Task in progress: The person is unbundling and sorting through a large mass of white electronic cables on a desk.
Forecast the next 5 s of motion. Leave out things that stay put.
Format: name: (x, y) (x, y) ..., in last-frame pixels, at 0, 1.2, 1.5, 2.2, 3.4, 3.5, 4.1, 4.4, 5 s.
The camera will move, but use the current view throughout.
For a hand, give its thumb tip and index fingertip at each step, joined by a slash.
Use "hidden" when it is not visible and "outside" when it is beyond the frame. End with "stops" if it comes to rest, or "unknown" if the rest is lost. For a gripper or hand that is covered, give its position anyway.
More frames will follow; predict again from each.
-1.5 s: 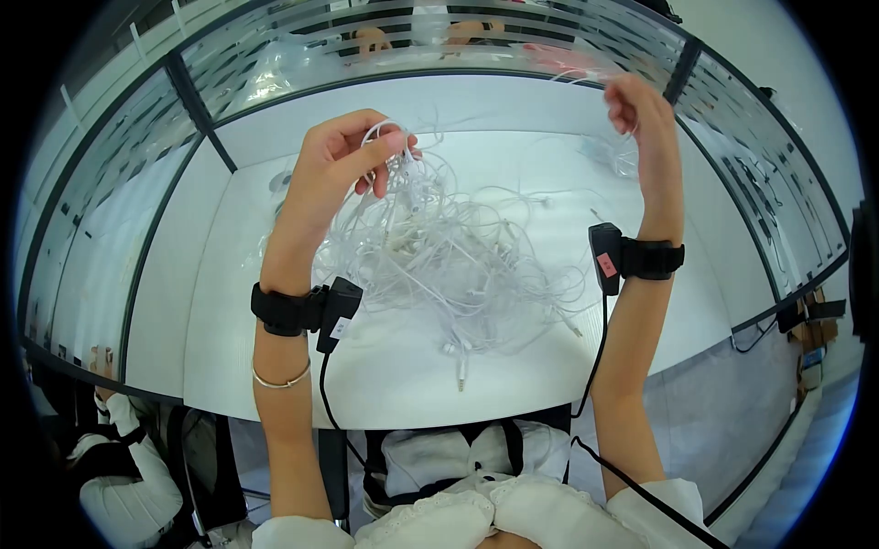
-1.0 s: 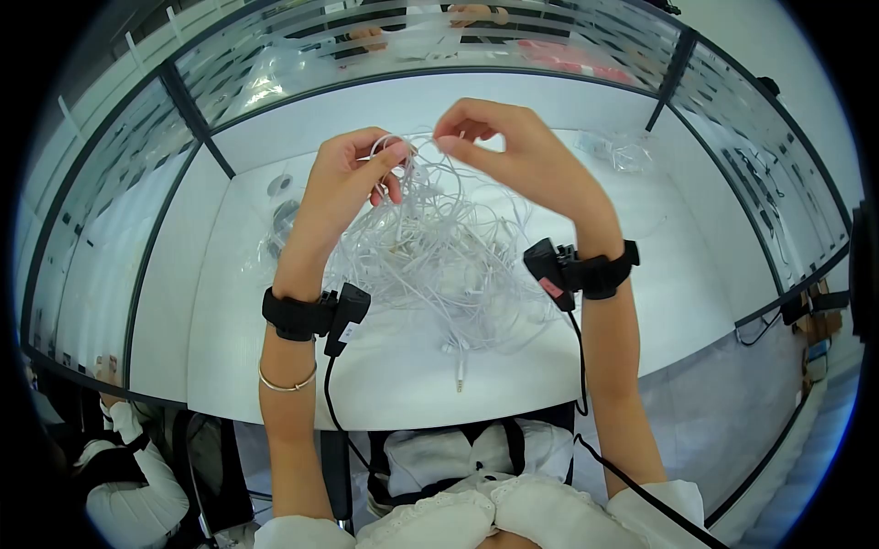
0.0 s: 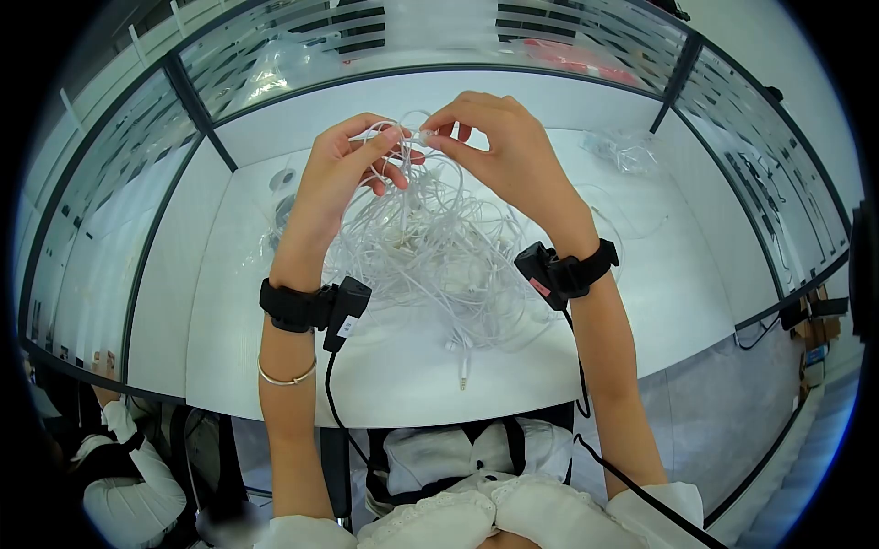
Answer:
left hand: (396, 130)/(408, 138) (405, 156)/(413, 151) (404, 153)/(416, 131) (417, 164)/(411, 149) (413, 152)/(410, 145) (409, 156)/(408, 145) (393, 144)/(392, 139) (394, 146)/(392, 142) (412, 168)/(419, 159)
right hand: (434, 139)/(440, 136) (442, 148)/(445, 140) (452, 141)/(452, 137) (437, 125)/(433, 128) (426, 153)/(423, 148) (425, 156)/(419, 154) (413, 146)/(426, 139) (418, 167)/(426, 159) (491, 80)/(478, 90)

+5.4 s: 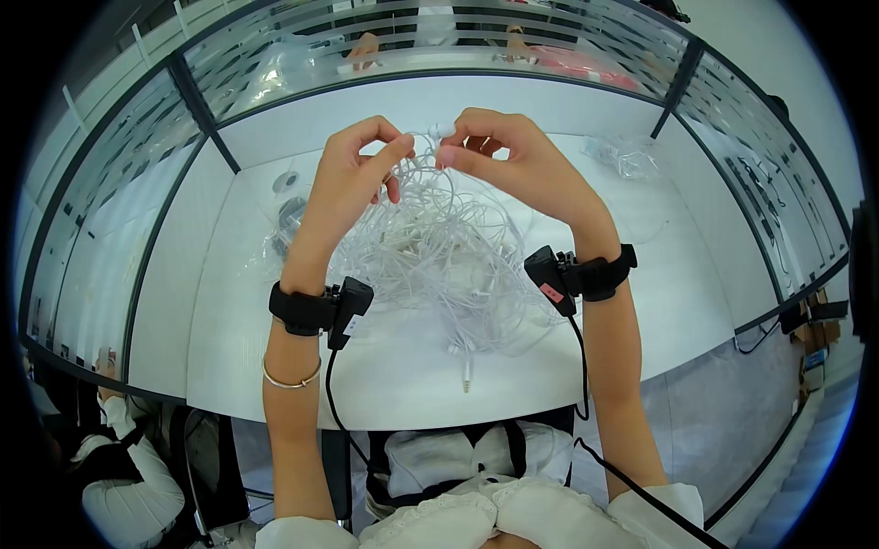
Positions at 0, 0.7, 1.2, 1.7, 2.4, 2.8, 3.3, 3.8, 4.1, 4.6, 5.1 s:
left hand: (413, 142)/(409, 155) (428, 159)/(430, 156) (407, 155)/(423, 151) (392, 153)/(408, 162) (391, 151)/(409, 165) (410, 149)/(410, 162) (428, 162)/(424, 160) (422, 139)/(427, 151) (425, 161)/(436, 154) (423, 163)/(437, 141) (423, 172)/(418, 155)
right hand: (446, 157)/(449, 161) (439, 164)/(453, 162) (440, 140)/(437, 152) (541, 70)/(512, 84) (616, 57)/(577, 91) (473, 171)/(476, 192) (445, 173)/(450, 192) (431, 154)/(428, 158) (486, 87)/(479, 84) (437, 159)/(439, 157) (440, 161)/(453, 150)

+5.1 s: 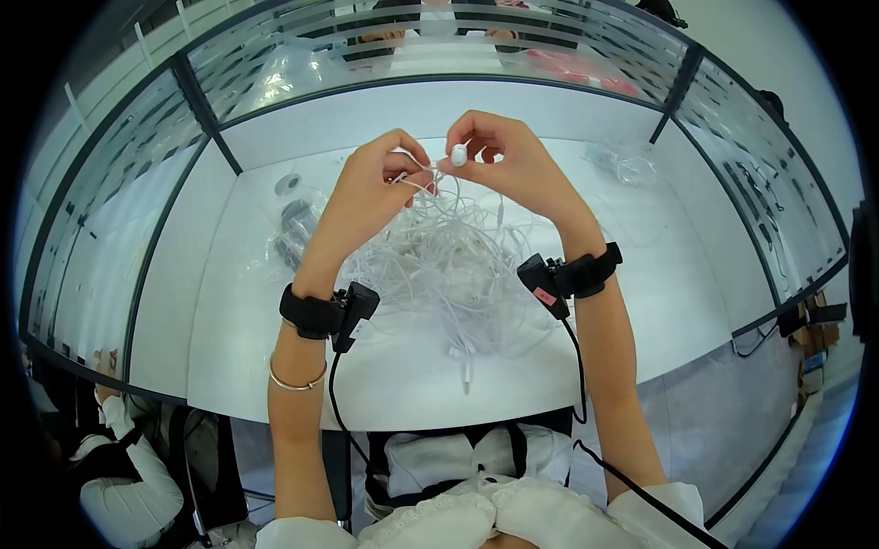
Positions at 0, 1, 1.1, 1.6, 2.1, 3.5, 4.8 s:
tangled bundle of white earphone cables: (438, 258) (419, 256) (433, 261) (433, 264) (423, 262) (434, 266) (466, 266)
left hand: (427, 176)/(423, 160) (339, 156)/(329, 155) (362, 160)/(353, 161) (367, 175)/(364, 177) (389, 177)/(385, 182) (413, 182)/(394, 184) (455, 165)/(452, 167)
right hand: (445, 166)/(457, 156) (816, 172)/(806, 158) (808, 155)/(796, 142) (646, 70)/(608, 108) (435, 158)/(425, 162) (452, 148)/(451, 163) (517, 113)/(495, 135)

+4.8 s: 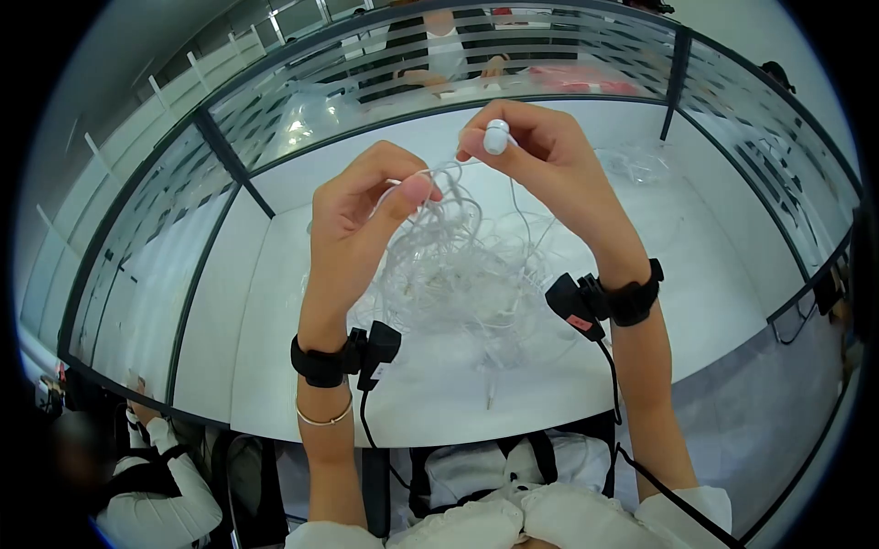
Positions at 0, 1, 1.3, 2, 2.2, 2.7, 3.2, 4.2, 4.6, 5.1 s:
tangled bundle of white earphone cables: (453, 274) (440, 284) (443, 284) (442, 287) (444, 282) (442, 284) (444, 283) (450, 287) (444, 287) (415, 291)
left hand: (430, 188)/(432, 190) (364, 173)/(370, 173) (384, 178)/(391, 177) (418, 187)/(418, 182) (420, 192)/(420, 187) (413, 189)/(422, 195) (415, 191)/(423, 195) (360, 188)/(362, 205) (347, 232)/(348, 237) (355, 253)/(357, 248)
right hand: (475, 132)/(468, 156) (764, 100)/(740, 103) (743, 88)/(720, 91) (437, 177)/(446, 185) (446, 165)/(458, 175) (438, 182)/(441, 186) (437, 172)/(442, 167) (597, 92)/(588, 140) (664, 149)/(668, 171) (597, 251)/(562, 237)

